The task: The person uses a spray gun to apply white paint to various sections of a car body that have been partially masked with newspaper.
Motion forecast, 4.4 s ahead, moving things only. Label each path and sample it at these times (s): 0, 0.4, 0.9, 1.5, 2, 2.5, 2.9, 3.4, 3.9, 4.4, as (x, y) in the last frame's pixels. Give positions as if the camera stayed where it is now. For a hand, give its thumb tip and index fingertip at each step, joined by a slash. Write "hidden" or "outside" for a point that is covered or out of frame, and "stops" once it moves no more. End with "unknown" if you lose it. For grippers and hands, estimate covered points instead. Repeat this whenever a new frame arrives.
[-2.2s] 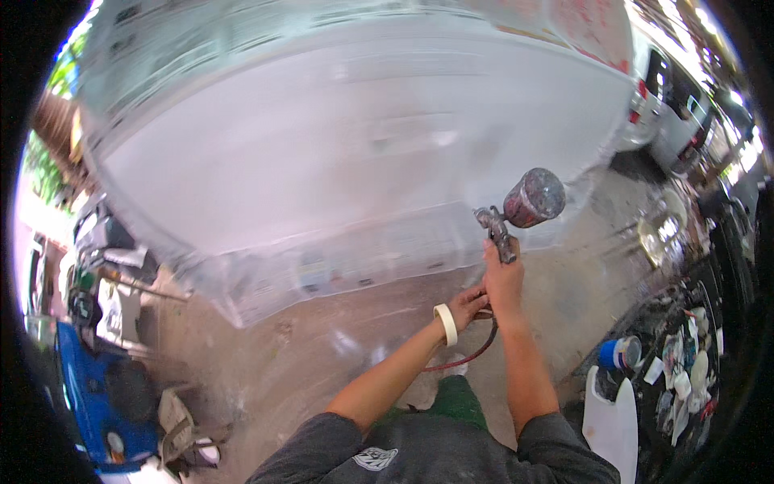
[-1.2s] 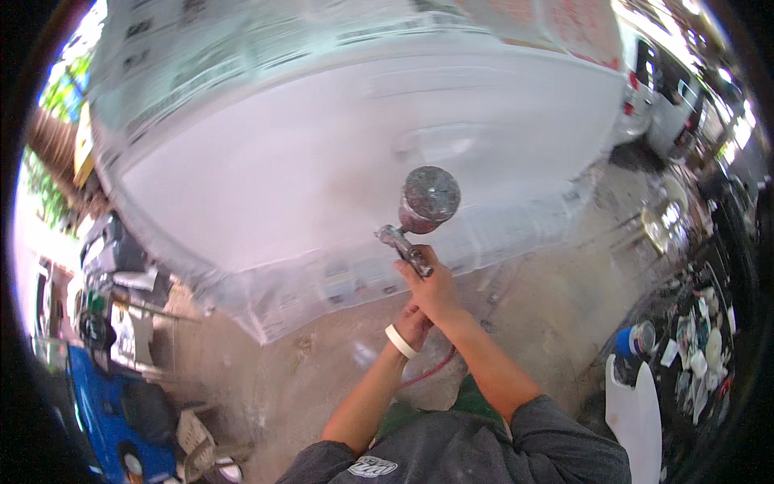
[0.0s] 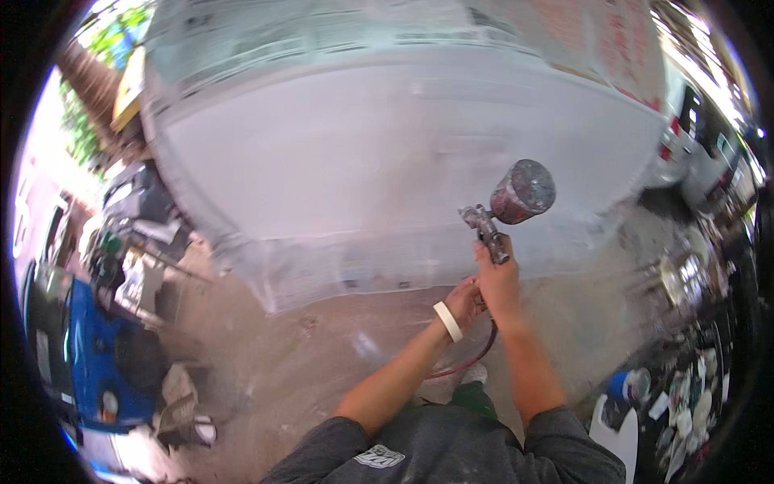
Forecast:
paint spray gun with cup: (507, 208) (232, 210) (499, 186) (675, 205) (621, 184) (655, 176) (692, 178) (620, 124) (701, 158) (701, 141)
red air hose: (479, 356) (335, 359) (492, 347) (617, 322) (573, 330) (607, 325) (630, 312) (636, 292) (648, 303) (639, 289)
left hand: (479, 280)/(491, 275) (266, 268)/(284, 254) (471, 251)/(497, 251) (612, 261)/(619, 273) (576, 247)/(589, 254) (607, 245)/(613, 249) (639, 242)/(637, 242) (610, 216)/(620, 216) (614, 235)/(623, 241) (564, 300)/(569, 305)
right hand: (480, 243)/(487, 243) (230, 257)/(246, 243) (477, 228)/(485, 222) (659, 215)/(657, 221) (604, 210)/(602, 214) (639, 200)/(637, 204) (676, 187)/(672, 196) (618, 164)/(610, 168) (688, 167)/(684, 173) (689, 144)/(686, 151)

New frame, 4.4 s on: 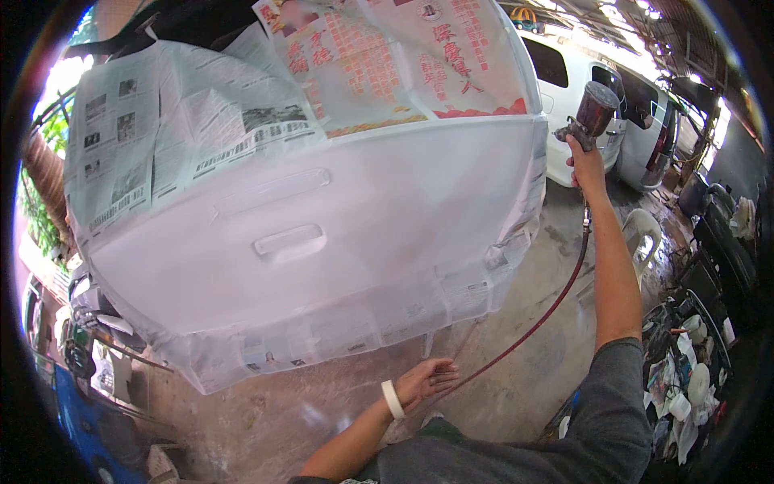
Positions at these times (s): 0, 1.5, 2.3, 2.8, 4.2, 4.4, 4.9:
paint spray gun with cup: (587, 125) (351, 238) (131, 347) (153, 346) (143, 318) (116, 308) (81, 301)
red air hose: (539, 323) (304, 431) (163, 432) (172, 426) (187, 431) (159, 424) (97, 389)
left hand: (432, 361)/(450, 361) (206, 445)/(230, 446) (159, 405)/(168, 407) (173, 400)/(183, 404) (144, 431)/(168, 436) (146, 435)/(169, 438) (152, 442)/(174, 443)
right hand: (568, 136)/(571, 145) (315, 264)/(348, 272) (125, 368)/(136, 365) (147, 364)/(158, 363) (150, 326)/(172, 331) (125, 323)/(143, 326) (86, 326)/(96, 325)

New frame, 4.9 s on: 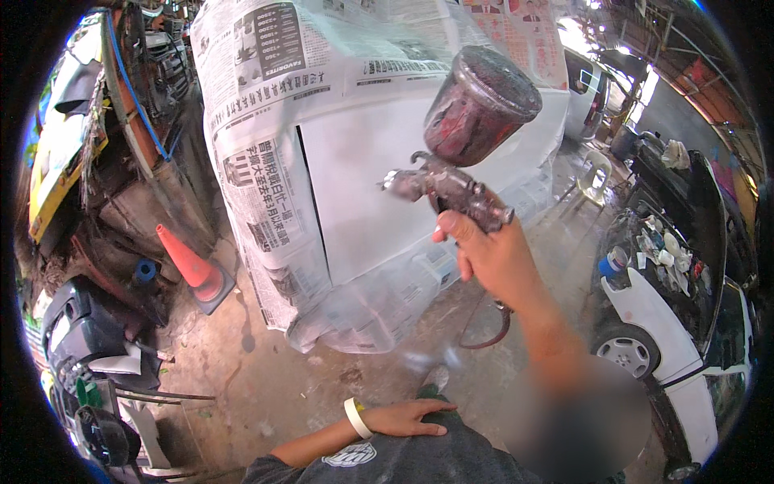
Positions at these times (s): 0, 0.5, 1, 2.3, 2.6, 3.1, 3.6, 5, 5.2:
paint spray gun with cup: (462, 148) (573, 112) (554, 88) (560, 163) (468, 237) (578, 280) (555, 392) (622, 352) (613, 353)
red air hose: (495, 339) (546, 292) (537, 280) (522, 340) (471, 382) (507, 388) hidden hidden hidden
left hand: (445, 431)/(456, 406) (446, 420)/(456, 396) (435, 421)/(443, 398) (414, 439)/(425, 426) (422, 436)/(430, 427) (456, 428)/(456, 421) (555, 411)/(546, 398) (631, 363)/(620, 359) (623, 377)/(608, 375)
right hand: (446, 210)/(448, 207) (554, 127)/(555, 138) (538, 102)/(541, 116) (536, 188)/(537, 198) (453, 291)/(455, 283) (548, 307)/(552, 300) (545, 417)/(554, 398) (610, 375)/(609, 362) (605, 379)/(599, 367)

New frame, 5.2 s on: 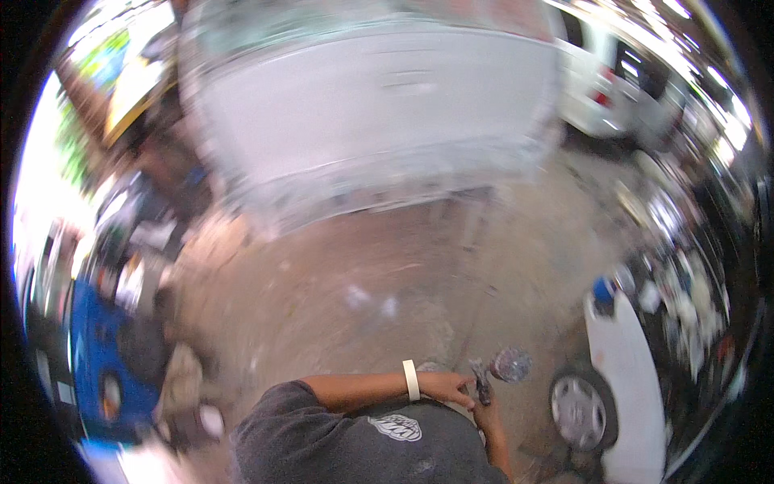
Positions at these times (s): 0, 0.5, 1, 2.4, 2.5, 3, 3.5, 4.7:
paint spray gun with cup: (497, 371) (474, 391) (410, 370) (298, 293) (300, 295) (314, 334) (315, 354) (383, 428)
red air hose: hidden (470, 334) (452, 322) hidden hidden (293, 307) (291, 312) (396, 345)
black motorcycle helmet: (112, 256) (112, 256) (112, 256) (112, 256) (112, 256) (111, 261) (104, 269) (281, 161)
left hand: (471, 406)/(469, 394) (387, 438)/(396, 439) (309, 434)/(313, 438) (130, 294)/(142, 290) (125, 291)/(136, 286) (121, 286)/(125, 278) (113, 296)/(117, 290) (274, 228)/(291, 231)
right hand: (471, 399)/(478, 381) (460, 401)/(457, 394) (391, 391)/(391, 386) (281, 293)/(284, 294) (282, 288)/(284, 290) (301, 331)/(301, 334) (301, 346)/(304, 350) (360, 426)/(377, 429)

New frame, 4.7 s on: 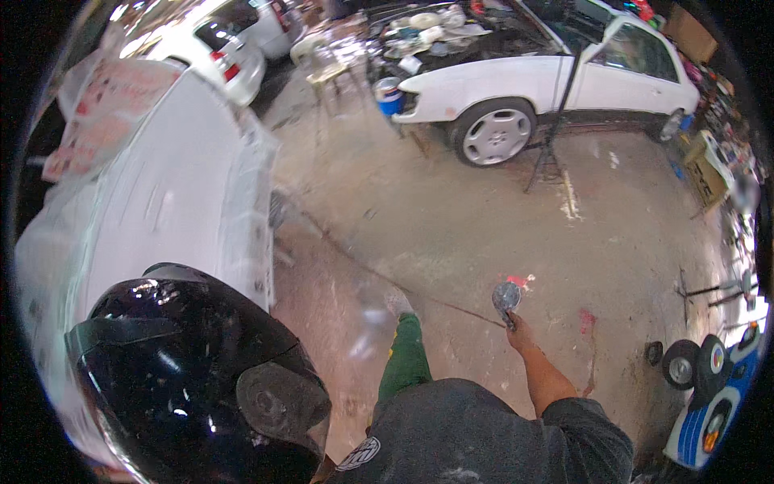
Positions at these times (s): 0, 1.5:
paint spray gun with cup: (507, 302) (535, 204)
black motorcycle helmet: (200, 375) (453, 28)
left hand: (278, 406)/(282, 388) (426, 44)/(437, 45)
right hand: (507, 326)/(509, 309) (512, 208)/(520, 209)

